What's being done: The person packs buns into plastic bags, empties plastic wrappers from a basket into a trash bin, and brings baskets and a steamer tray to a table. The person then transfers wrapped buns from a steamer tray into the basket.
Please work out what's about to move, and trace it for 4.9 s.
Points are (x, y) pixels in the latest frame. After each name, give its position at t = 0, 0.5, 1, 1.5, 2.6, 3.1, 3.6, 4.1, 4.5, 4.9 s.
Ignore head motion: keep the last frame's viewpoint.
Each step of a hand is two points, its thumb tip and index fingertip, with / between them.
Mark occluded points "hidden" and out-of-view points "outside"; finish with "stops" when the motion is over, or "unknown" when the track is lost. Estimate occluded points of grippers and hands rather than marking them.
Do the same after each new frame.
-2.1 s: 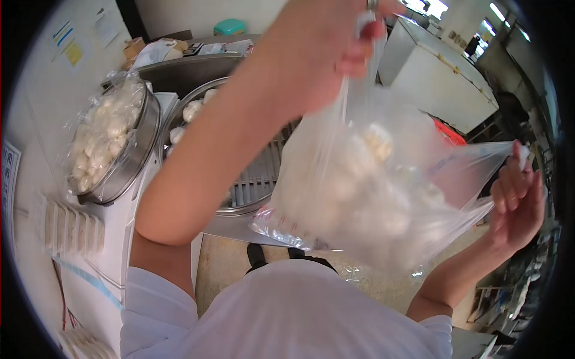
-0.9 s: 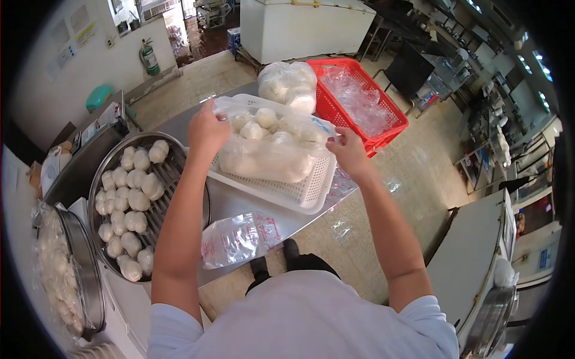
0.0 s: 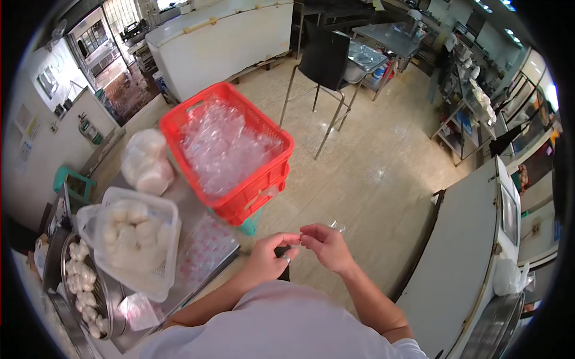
left hand: (298, 250)/(299, 237) (345, 116)/(345, 112) (311, 65)/(306, 64) (238, 40)/(234, 40) (133, 58)/(132, 60) (115, 61)/(114, 61) (111, 59)/(111, 59) (124, 41)/(125, 40) (128, 43)/(128, 44) (144, 32)/(146, 32)
right hand: (304, 238)/(302, 231) (345, 124)/(342, 125) (307, 67)/(303, 69) (245, 42)/(242, 44) (134, 47)/(132, 49) (121, 51)/(120, 52) (115, 52)/(116, 53) (128, 40)/(129, 41) (132, 36)/(133, 37) (145, 34)/(146, 35)

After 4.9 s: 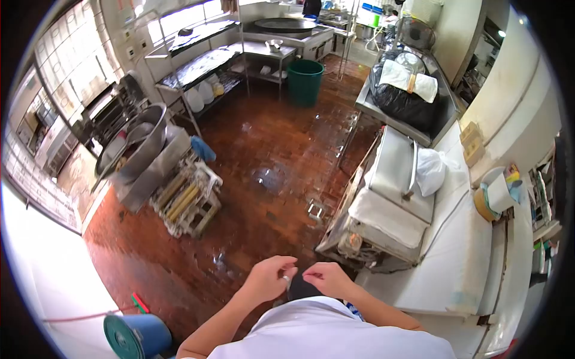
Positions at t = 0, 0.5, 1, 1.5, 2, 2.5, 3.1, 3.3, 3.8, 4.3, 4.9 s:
translucent plastic bag with blue logo: hidden hidden hidden hidden outside (261, 14) (248, 48) (240, 64) (251, 102) (304, 193) (375, 357)
left hand: (294, 270)/(294, 260) (255, 132)/(254, 130) (256, 57)/(256, 56) (261, 30)/(260, 28) (265, 21)/(265, 21) (252, 24)/(254, 26) (239, 52)/(242, 56) (241, 71)/(243, 73) (277, 121)/(271, 120) (349, 188)/(340, 189) (402, 351)/(394, 349)
right hand: (306, 279)/(306, 274) (276, 111)/(275, 109) (260, 57)/(260, 54) (269, 26)/(270, 21) outside (261, 21)/(258, 19) (249, 51)/(248, 53) (251, 60)/(252, 62) (264, 84)/(263, 91) (270, 172)/(269, 190) outside

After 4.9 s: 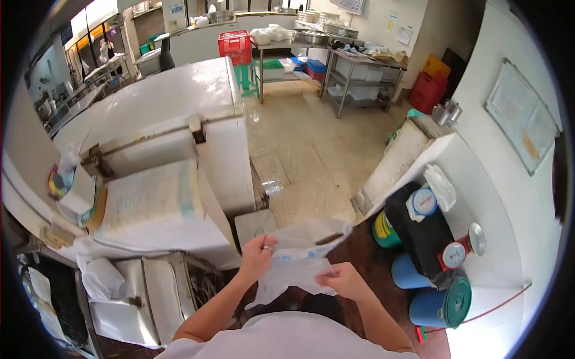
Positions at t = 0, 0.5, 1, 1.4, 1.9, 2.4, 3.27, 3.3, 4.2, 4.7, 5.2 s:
translucent plastic bag with blue logo: (295, 260) (321, 127) (287, 64) (284, 39) (238, 38) (213, 34) (196, 30) (197, 30) (227, 21) (246, 21) (269, 20)
left hand: (272, 238)/(274, 244) (311, 104)/(303, 97) (275, 70)/(272, 70) (260, 51)/(257, 51) (230, 42)/(230, 43) (208, 33)/(207, 34) (189, 33)/(190, 34) (190, 33)/(190, 34) (223, 22)/(223, 22) (246, 22)/(246, 23) (272, 19)/(273, 19)
right hand: (318, 281)/(316, 279) (333, 120)/(332, 125) (288, 57)/(286, 60) (307, 25)/(307, 27) (245, 33)/(243, 33) (218, 32)/(217, 32) (201, 26)/(202, 27) (201, 25)/(202, 27) (229, 19)/(232, 19) (248, 19)/(251, 19) (269, 21)/(272, 22)

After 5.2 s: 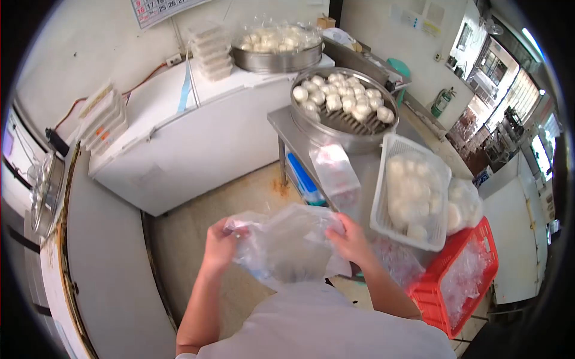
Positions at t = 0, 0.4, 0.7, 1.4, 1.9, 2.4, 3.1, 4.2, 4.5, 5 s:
translucent plastic bag with blue logo: (287, 244) (246, 164) (207, 116) (262, 60) (291, 48) (311, 41) (325, 42) (337, 56) (329, 60) (335, 62)
pair of wrapped white buns: (311, 111) (311, 111) (311, 111) (315, 104) (319, 107) (326, 113) (353, 63) (328, 44) (323, 48) (333, 53)
pair of wrapped white buns: hidden (330, 93) (330, 93) (330, 93) (330, 93) (330, 93) hidden (311, 118) (310, 111) (310, 99)
left hand: (237, 233)/(244, 228) (220, 145)/(224, 139) (241, 106)/(242, 105) (266, 55)/(267, 52) (282, 31)/(284, 32) (304, 15)/(308, 17) (359, 27)/(357, 29) (339, 39)/(338, 38) (331, 41)/(332, 43) (331, 40)/(331, 41)
right hand: (327, 231)/(330, 217) (304, 95)/(310, 97) (291, 87)/(301, 83) (297, 102)/(312, 99) (337, 95)/(349, 97) (329, 121)/(334, 116) (369, 73)/(357, 66) (304, 109)/(313, 106) (305, 102)/(312, 93) (311, 89)/(315, 85)

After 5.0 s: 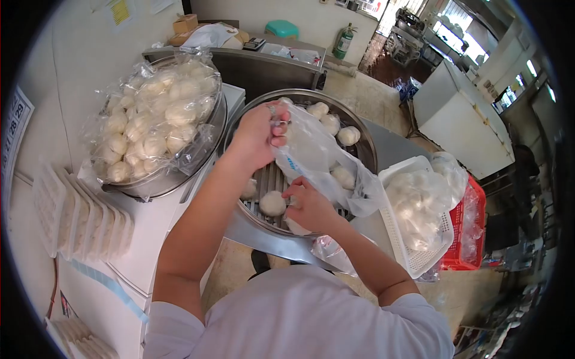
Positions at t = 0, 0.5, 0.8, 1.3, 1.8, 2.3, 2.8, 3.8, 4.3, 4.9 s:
translucent plastic bag with blue logo: (323, 166) (348, 165) (345, 160) (326, 184) (314, 183) (312, 170) (305, 157) (290, 160) (293, 161) (314, 163)
pair of wrapped white buns: (342, 178) (376, 169) (378, 168) hidden hidden hidden hidden hidden hidden hidden
pair of wrapped white buns: (284, 212) (292, 222) (325, 207) (279, 211) hidden hidden hidden hidden hidden hidden
pair of wrapped white buns: (324, 118) (324, 118) (324, 118) (324, 118) (324, 118) (320, 113) (298, 177) hidden hidden hidden
pair of wrapped white buns: (292, 111) (292, 111) (292, 111) (292, 111) (292, 111) (292, 111) (292, 111) (291, 108) (300, 102) hidden
left hand: (283, 106)/(282, 107) (305, 125)/(303, 128) (289, 141)/(290, 143) (278, 181)/(291, 181) (240, 183)/(241, 189) (262, 174)/(262, 180) (250, 135)/(255, 134) (243, 176)/(248, 176) (240, 159)/(244, 161) (267, 160)/(267, 158)
right hand: (290, 213)/(285, 195) (302, 225)/(288, 217) (350, 215)/(337, 183) (291, 219)/(283, 199) (332, 107)/(337, 102) (318, 120)/(319, 101) (291, 188)/(290, 157) (278, 105)/(293, 106) (300, 94)/(293, 99) (280, 204)/(272, 178)

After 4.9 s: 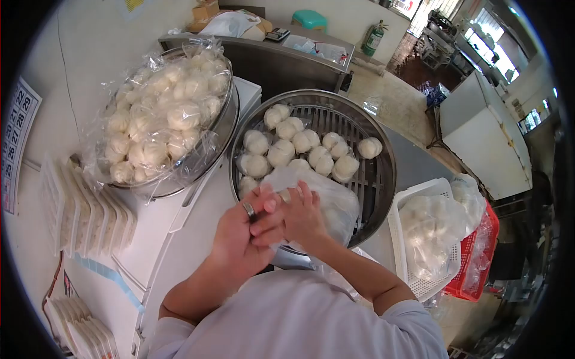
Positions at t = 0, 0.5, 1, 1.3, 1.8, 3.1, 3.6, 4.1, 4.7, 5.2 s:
translucent plastic bag with blue logo: (319, 205) (284, 215) (281, 185) (283, 182) (294, 199) (268, 203) (302, 219) (295, 201) (297, 193) (282, 202)
pair of wrapped white buns: (283, 122) (283, 122) (278, 117) (288, 112) (279, 198) hidden hidden hidden hidden hidden
pair of wrapped white buns: (255, 153) (255, 153) (255, 153) (255, 153) (255, 153) (257, 142) hidden hidden hidden hidden
pair of wrapped white buns: (294, 146) (294, 146) (294, 146) (294, 146) (294, 146) (294, 146) (294, 146) (294, 146) (290, 138) (340, 162)
left hand: (265, 195)/(265, 194) (248, 207)/(250, 210) (233, 195)/(236, 195) (235, 185)/(235, 189) (224, 169)/(239, 170) (221, 216)/(231, 219) (241, 224)/(263, 211) (239, 227)/(261, 212) (231, 215)/(249, 205) (228, 179)/(257, 173)
right hand: (284, 222)/(278, 194) (297, 201)/(293, 192) (273, 128)/(275, 105) (280, 109)/(287, 95) (281, 214)/(274, 178) (255, 151)/(258, 136) (269, 236)/(273, 208) (290, 145)/(291, 122) (284, 152)/(281, 126) (360, 181)/(325, 147)

